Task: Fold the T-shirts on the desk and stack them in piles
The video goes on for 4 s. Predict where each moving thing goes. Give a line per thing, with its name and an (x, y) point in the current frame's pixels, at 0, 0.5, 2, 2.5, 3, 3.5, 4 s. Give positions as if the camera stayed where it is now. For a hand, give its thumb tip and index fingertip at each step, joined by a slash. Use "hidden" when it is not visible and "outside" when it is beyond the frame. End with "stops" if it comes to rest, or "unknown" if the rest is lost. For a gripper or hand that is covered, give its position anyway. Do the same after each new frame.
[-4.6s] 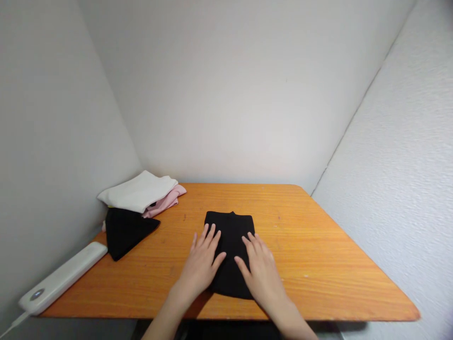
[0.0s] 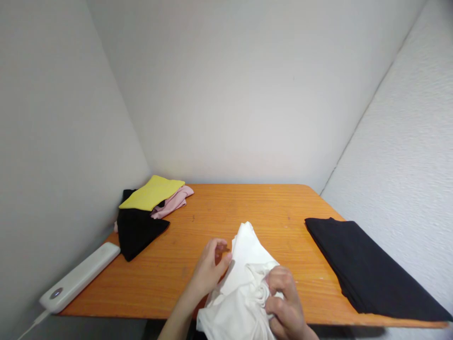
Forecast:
white T-shirt: (242, 288) (264, 294) outside (272, 306) (259, 274) (242, 248) (244, 245)
left hand: (230, 254)/(230, 251) (258, 282)/(256, 286) (109, 334)/(127, 310) unknown
right hand: (267, 298)/(266, 310) (295, 271)/(290, 258) unknown

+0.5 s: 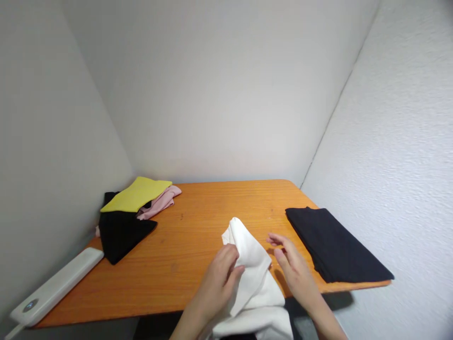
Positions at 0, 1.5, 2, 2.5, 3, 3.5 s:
white T-shirt: (249, 279) (267, 317) (254, 285) (243, 259) (231, 242) (233, 239)
left hand: (242, 266)/(240, 270) (98, 322)/(115, 302) unknown

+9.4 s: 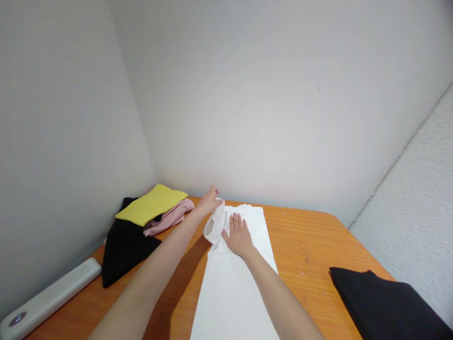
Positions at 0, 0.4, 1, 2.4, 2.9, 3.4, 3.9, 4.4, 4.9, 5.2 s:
white T-shirt: (234, 274) (242, 291) (237, 290) hidden hidden hidden outside outside hidden hidden
left hand: (226, 202)/(223, 195) (222, 257)/(225, 237) (215, 252)/(222, 254) outside outside outside (225, 272)/(223, 257) (238, 333)/(237, 292) (229, 316)/(223, 304) (230, 285)/(219, 281)
right hand: (224, 233)/(230, 217) (260, 216)/(256, 217) (243, 221)/(242, 214) outside outside outside (274, 288)/(280, 270) outside/(258, 299) outside outside

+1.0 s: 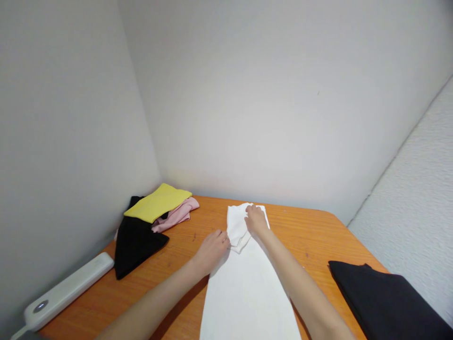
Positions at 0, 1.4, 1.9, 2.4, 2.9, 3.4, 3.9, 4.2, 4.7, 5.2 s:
white T-shirt: (246, 276) hidden hidden hidden outside outside hidden outside hidden hidden
left hand: (222, 246)/(228, 248) outside outside outside (232, 263)/(230, 250) (245, 318)/(243, 282) (238, 302)/(231, 292) (236, 276)/(225, 273) (312, 280)/(287, 271) (448, 324)/(407, 294)
right hand: (246, 218)/(246, 212) outside outside outside (278, 277)/(283, 261) (254, 326)/(262, 288) outside outside outside outside

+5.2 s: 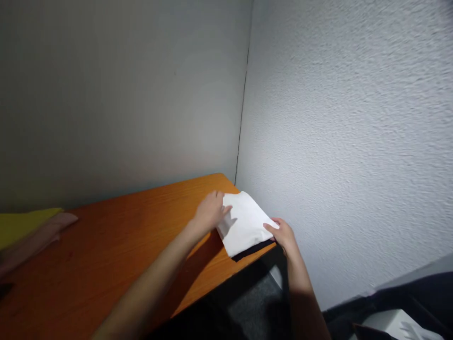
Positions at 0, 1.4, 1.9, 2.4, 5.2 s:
white T-shirt: (246, 223) (224, 218) stops
yellow T-shirt: (23, 227) (23, 227) outside (197, 260) (97, 298)
left hand: (232, 208)/(223, 203) (26, 280)/(25, 270) outside (74, 289)/(77, 296) outside

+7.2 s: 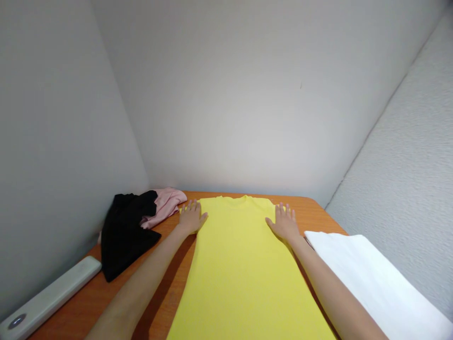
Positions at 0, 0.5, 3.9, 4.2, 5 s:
yellow T-shirt: (242, 266) (238, 256) (231, 273) (230, 282) (239, 272)
left hand: (207, 214)/(201, 205) (220, 212)/(214, 202) unknown

